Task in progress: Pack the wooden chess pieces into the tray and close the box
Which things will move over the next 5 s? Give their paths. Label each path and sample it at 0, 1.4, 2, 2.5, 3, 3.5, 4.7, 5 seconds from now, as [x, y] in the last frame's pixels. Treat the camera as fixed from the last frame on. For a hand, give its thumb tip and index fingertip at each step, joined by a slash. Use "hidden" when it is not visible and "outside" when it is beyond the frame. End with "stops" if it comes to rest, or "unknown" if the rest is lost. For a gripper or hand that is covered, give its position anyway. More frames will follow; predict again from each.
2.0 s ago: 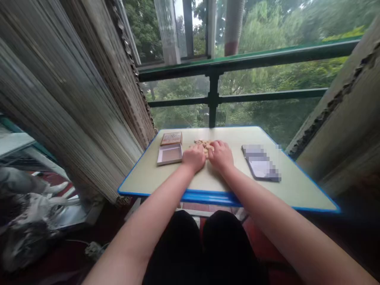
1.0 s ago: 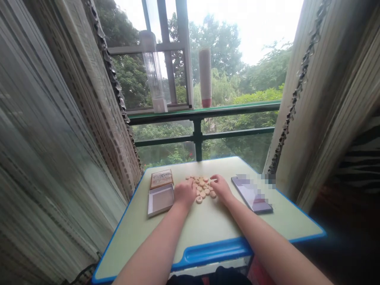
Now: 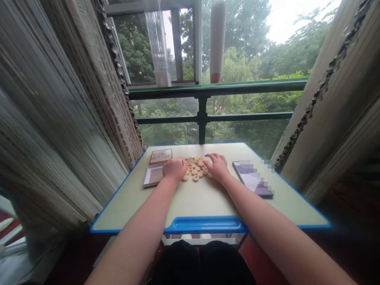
shallow white cardboard tray: [154, 176] [154, 176] [157, 176] [167, 180] [183, 186] [194, 191] [198, 207] [205, 210]
left hand: [185, 162]/[183, 165] [178, 166]/[179, 157] [180, 164]/[177, 163] [175, 164]/[180, 154] [186, 161]/[191, 155] [179, 152]/[180, 153] [179, 196]/[176, 197] [186, 191]/[185, 194]
right hand: [206, 161]/[205, 157] [206, 164]/[202, 164] [206, 165]/[203, 165] [204, 164]/[200, 165] [192, 175]/[192, 174] [210, 181]/[202, 171] [216, 195]/[206, 187] [206, 173]/[204, 174]

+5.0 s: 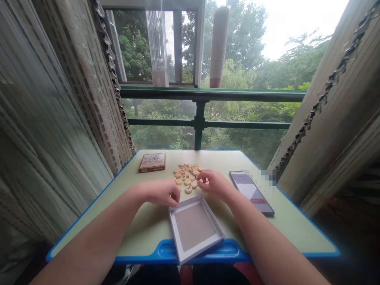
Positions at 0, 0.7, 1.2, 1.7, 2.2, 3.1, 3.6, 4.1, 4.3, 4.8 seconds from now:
round wooden chess piece with dark character: hidden hidden hidden hidden hidden hidden [206, 185] [206, 184] [206, 184] [209, 192]
left hand: [175, 203]/[174, 206] [176, 178]/[174, 182] [180, 179]/[177, 183] [181, 180]/[177, 185] [180, 179]/[175, 184] stops
right hand: [199, 182]/[197, 183] [194, 180]/[196, 187] [195, 181]/[195, 179] [194, 182]/[195, 184] [193, 180]/[196, 185] [198, 178]/[199, 183] [204, 176]/[202, 176] [206, 186]/[204, 184] [203, 182]/[205, 185] [206, 177]/[206, 178]

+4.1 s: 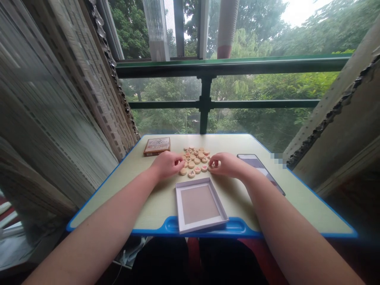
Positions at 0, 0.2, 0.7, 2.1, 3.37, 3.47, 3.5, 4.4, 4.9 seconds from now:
round wooden chess piece with dark character: [213, 168] [212, 167] [215, 175] stops
left hand: [183, 162]/[181, 166] [183, 162]/[180, 167] [183, 162]/[180, 167] [189, 165]/[190, 160] [187, 164]/[186, 163] [187, 164]/[186, 164] [187, 164]/[186, 164] [188, 167]/[180, 171] [176, 180]/[172, 181]
right hand: [212, 170]/[210, 168] [209, 166]/[211, 169] [212, 161]/[212, 162] [206, 158]/[206, 158] [210, 168]/[209, 166] [212, 168]/[210, 167] [214, 168]/[209, 167] [211, 161]/[213, 163] [211, 164]/[215, 165]

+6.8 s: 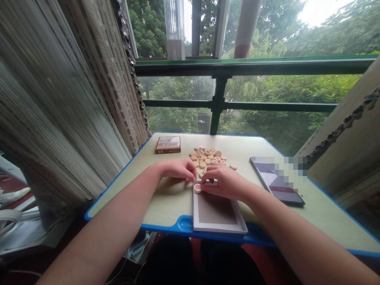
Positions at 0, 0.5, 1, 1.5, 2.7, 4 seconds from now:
left hand: [194, 180]/[194, 180] [188, 169]/[180, 168] [187, 157]/[180, 163] [187, 149]/[182, 153] [183, 156]/[182, 159] [181, 156]/[182, 159]
right hand: [202, 186]/[204, 185] [198, 171]/[196, 166] [203, 169]/[200, 166] [199, 165]/[200, 169] [196, 165]/[196, 164] [204, 165]/[205, 163]

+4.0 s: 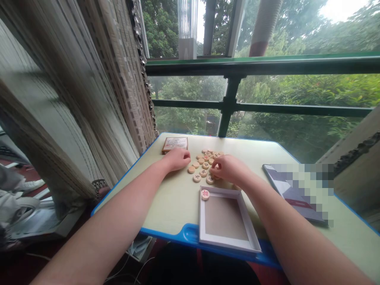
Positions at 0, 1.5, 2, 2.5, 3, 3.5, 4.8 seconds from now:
right hand: [212, 170]/[213, 169] [217, 167]/[216, 165] [221, 163]/[220, 164] [221, 161]/[222, 163] [218, 163]/[224, 169] [224, 159]/[226, 166] [193, 173]/[192, 172]

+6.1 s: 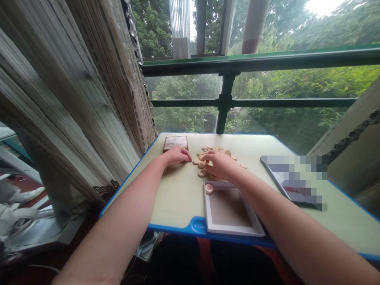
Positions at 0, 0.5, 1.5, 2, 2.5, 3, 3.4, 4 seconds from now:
right hand: [204, 166]/[201, 164] [201, 164]/[201, 163] [206, 159]/[202, 161] [194, 161]/[199, 160] [199, 155]/[197, 158] [203, 158]/[201, 156] [201, 153]/[199, 150] [207, 150]/[206, 151]

